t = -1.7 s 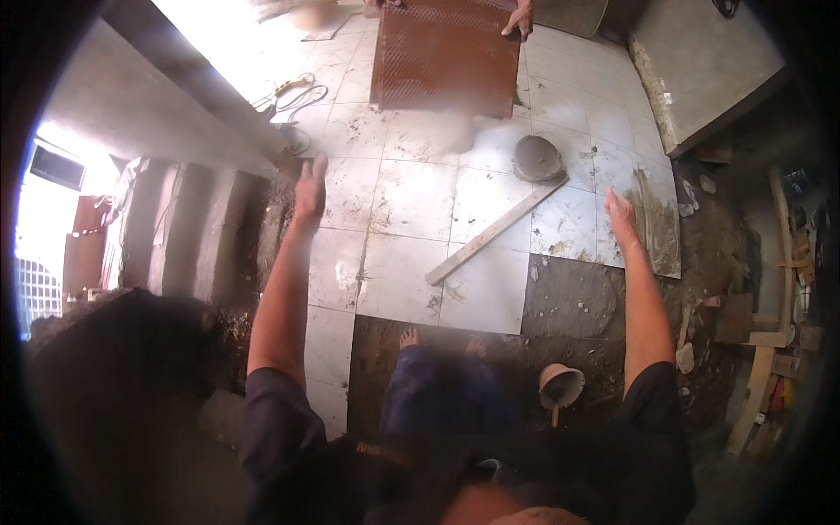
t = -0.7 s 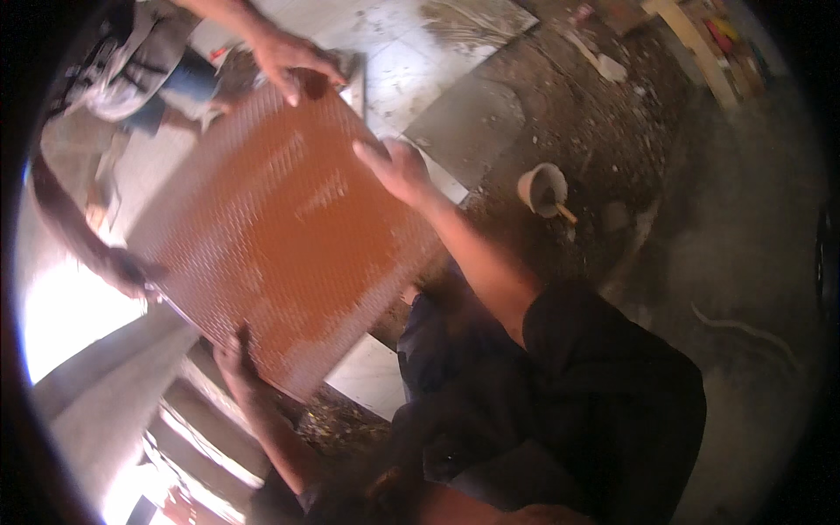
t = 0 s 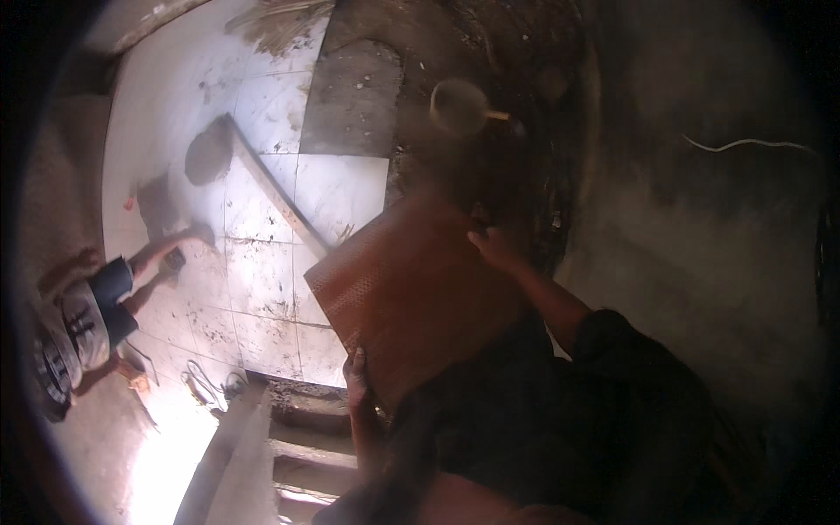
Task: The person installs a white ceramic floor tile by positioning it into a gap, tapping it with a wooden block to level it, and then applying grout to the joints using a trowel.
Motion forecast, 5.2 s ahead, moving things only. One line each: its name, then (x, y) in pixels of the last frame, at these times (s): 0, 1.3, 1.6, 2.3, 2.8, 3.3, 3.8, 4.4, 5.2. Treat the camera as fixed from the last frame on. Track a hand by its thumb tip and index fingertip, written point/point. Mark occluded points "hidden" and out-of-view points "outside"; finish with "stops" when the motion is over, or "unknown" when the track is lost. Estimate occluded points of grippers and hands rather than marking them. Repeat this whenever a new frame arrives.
stack of ceramic tiles, white with brown backs: (420, 299) (545, 181) (536, 177) (551, 195) (582, 192) (587, 195) (594, 178) (587, 175) (583, 176)
white marbled ceramic tile: hidden hidden hidden hidden (573, 189) (578, 191) (584, 174) (578, 170) (575, 175)
left hand: (360, 350)/(364, 337) (548, 130)/(538, 137) (550, 135)/(543, 140) (563, 145)/(559, 147) (575, 153)/(571, 155) (581, 153)/(578, 155) (581, 140)/(576, 138) (391, 177)/(378, 171) (433, 262)/(407, 262)
right hand: (469, 231)/(479, 240) (577, 238)/(568, 250) (565, 227)/(560, 237) (563, 250)/(556, 258) (599, 244)/(585, 230) (590, 240)/(578, 239) (594, 205)/(607, 210) (593, 199)/(610, 196) (594, 201)/(607, 203)

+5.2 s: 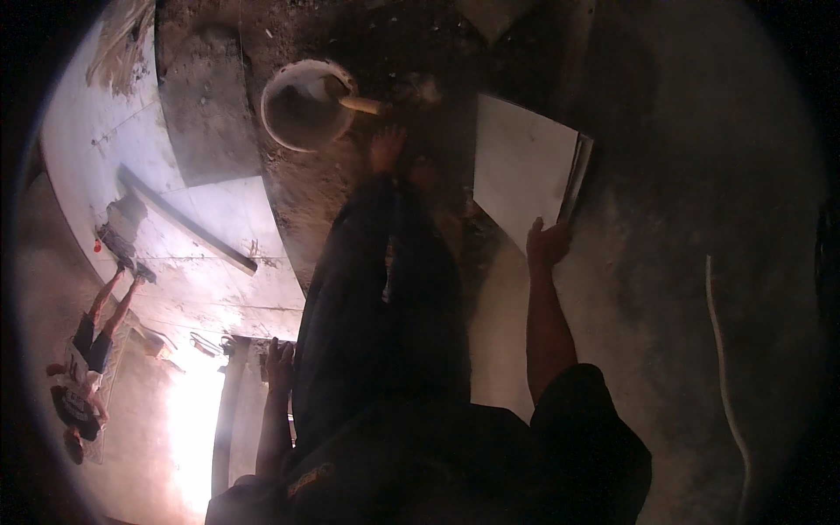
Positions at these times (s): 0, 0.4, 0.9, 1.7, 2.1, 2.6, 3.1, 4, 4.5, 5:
stack of ceramic tiles, white with brown backs: (535, 171) (536, 170) (530, 176) (518, 172) (526, 174) (516, 174) stops
white marbled ceramic tile: (522, 167) (523, 169) (521, 173) (513, 173) (514, 179) (495, 208) (486, 226) (205, 423) (139, 417) (69, 414)
left hand: (289, 346)/(274, 335) (302, 356)/(291, 345) (304, 356)/(296, 348) (304, 360)/(295, 352) (307, 354)/(297, 345) (324, 366)/(314, 360) (358, 371)/(353, 369) (220, 325)/(249, 282) (182, 370)/(168, 336) (170, 431)/(142, 390)
right hand: (539, 219)/(561, 223) (550, 200)/(575, 197) (576, 135)/(586, 129) (570, 138)/(574, 139) (567, 155)/(574, 148) (529, 235)/(540, 229) (527, 267)/(535, 257) outside outside unknown

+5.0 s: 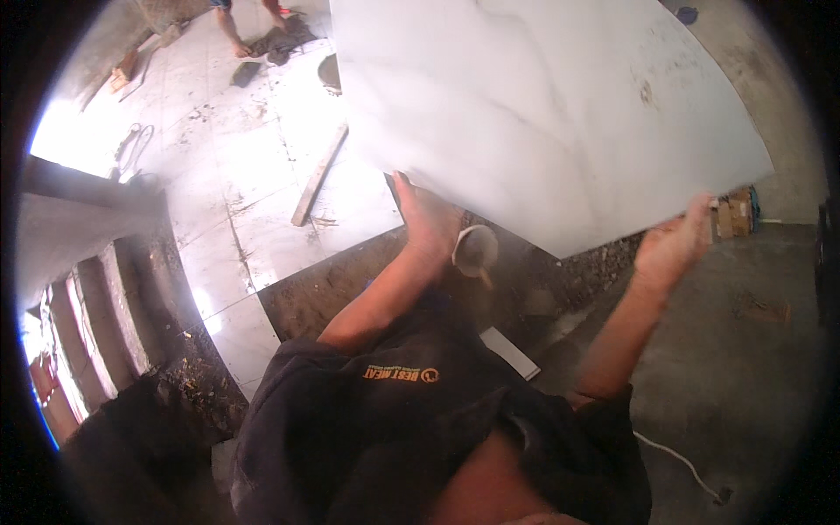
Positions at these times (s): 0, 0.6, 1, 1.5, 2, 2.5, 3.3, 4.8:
white marbled ceramic tile: (545, 112) (450, 75) (406, 197) (433, 209) (426, 186) stops
left hand: (389, 172)/(436, 159) (180, 133)/(312, 64) (338, 169)/(345, 170) (394, 206)/(393, 217) (398, 197)/(399, 208) stops
right hand: (707, 196)/(696, 182) (565, 116)/(546, 110) (493, 154)/(487, 160) (470, 169)/(477, 174) (457, 145)/(464, 147) (452, 142)/(458, 144) (448, 144)/(458, 147) (448, 146)/(462, 140)

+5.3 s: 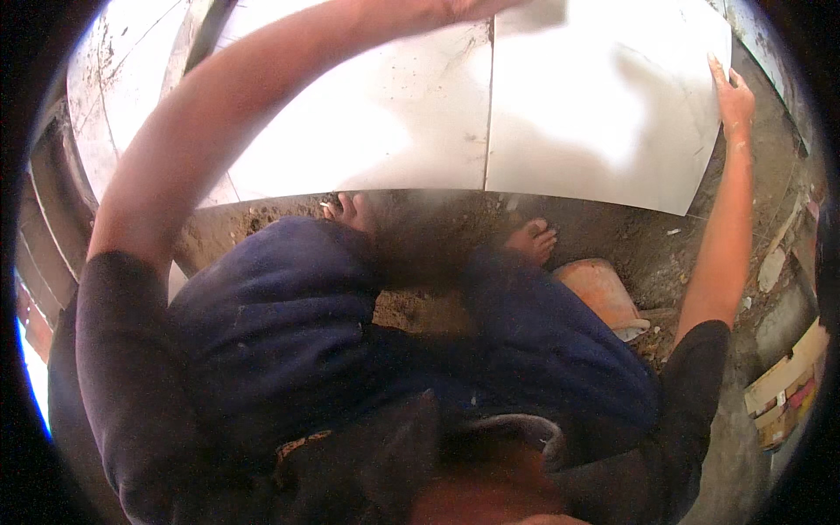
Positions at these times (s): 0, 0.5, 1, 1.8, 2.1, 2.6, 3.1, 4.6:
white marbled ceramic tile: (606, 94) (606, 76) (592, 74) stops
hammer with wooden handle: hidden hidden hidden hidden (670, 332) (616, 315) hidden (716, 115)
right hand: (708, 58)/(730, 69) (712, 75)/(719, 78) unknown

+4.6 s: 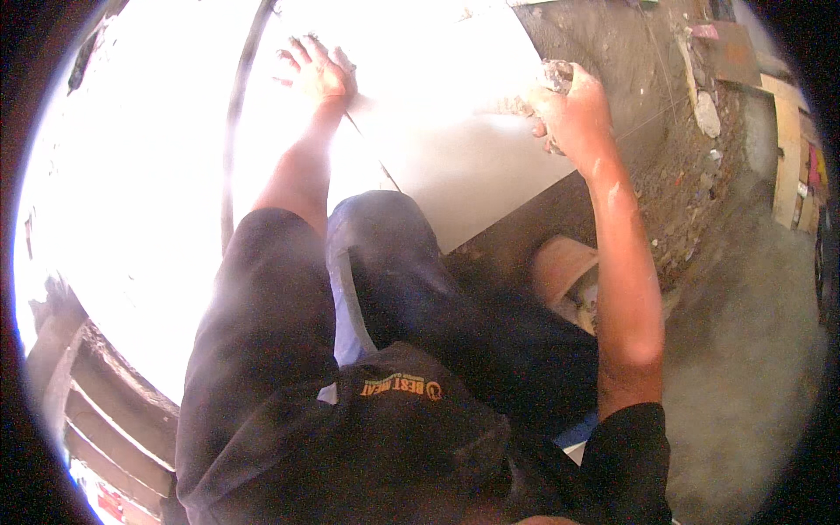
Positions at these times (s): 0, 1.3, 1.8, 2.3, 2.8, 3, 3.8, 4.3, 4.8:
hammer with wooden handle: (538, 100) (522, 99) (539, 107) (553, 133) (530, 127) (520, 134) (462, 54) (491, 96) (436, 78)
left hand: (336, 51)/(304, 34) (332, 44)/(297, 30) (327, 48)/(292, 32) (328, 46)/(295, 31) (339, 43)/(300, 22) (316, 70)/(274, 49) (334, 88)/(322, 56) (331, 77)/(255, 68) (332, 80)/(260, 68)
right hand: (533, 88)/(540, 88) (517, 100)/(529, 83) (538, 113)/(549, 96) (556, 140)/(555, 122) (517, 135)/(526, 120) (521, 142)/(528, 123) (452, 58)/(473, 32) (485, 97)/(497, 76) (419, 89)/(439, 67)

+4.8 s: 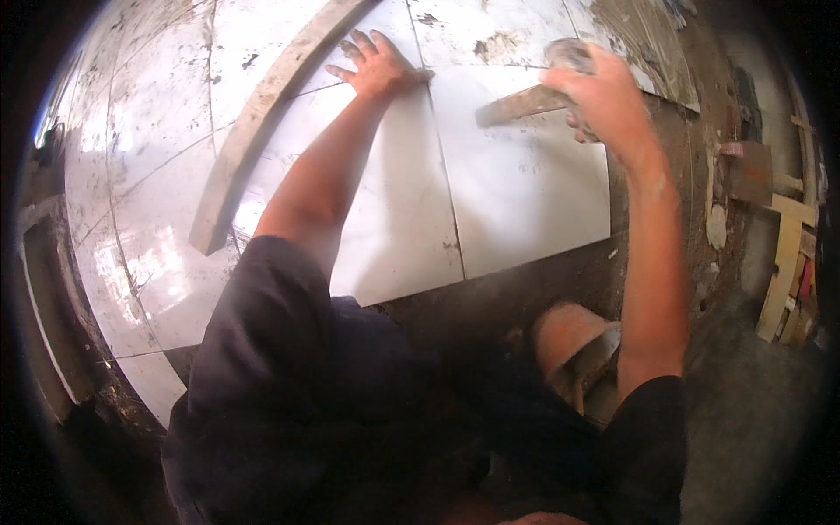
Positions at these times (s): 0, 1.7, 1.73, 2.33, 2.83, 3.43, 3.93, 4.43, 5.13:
hammer with wooden handle: (538, 97) (567, 89) (567, 87) (544, 61) (586, 151) (545, 263) (571, 227) (605, 214) (633, 142)
left hand: (428, 72)/(372, 30) (429, 71)/(371, 22) (428, 71)/(370, 23) (420, 68)/(358, 26) (423, 67)/(360, 29) (437, 61)/(366, 21) (431, 63)/(362, 25) (415, 59)/(352, 31) (422, 66)/(354, 30)
right hand: (555, 77)/(565, 75) (596, 62)/(593, 65) (601, 60)/(599, 62) (549, 46)/(545, 22) (604, 142)/(614, 131) (555, 275)/(573, 243) (587, 229)/(598, 206) (623, 206)/(635, 189) (650, 130)/(657, 127)

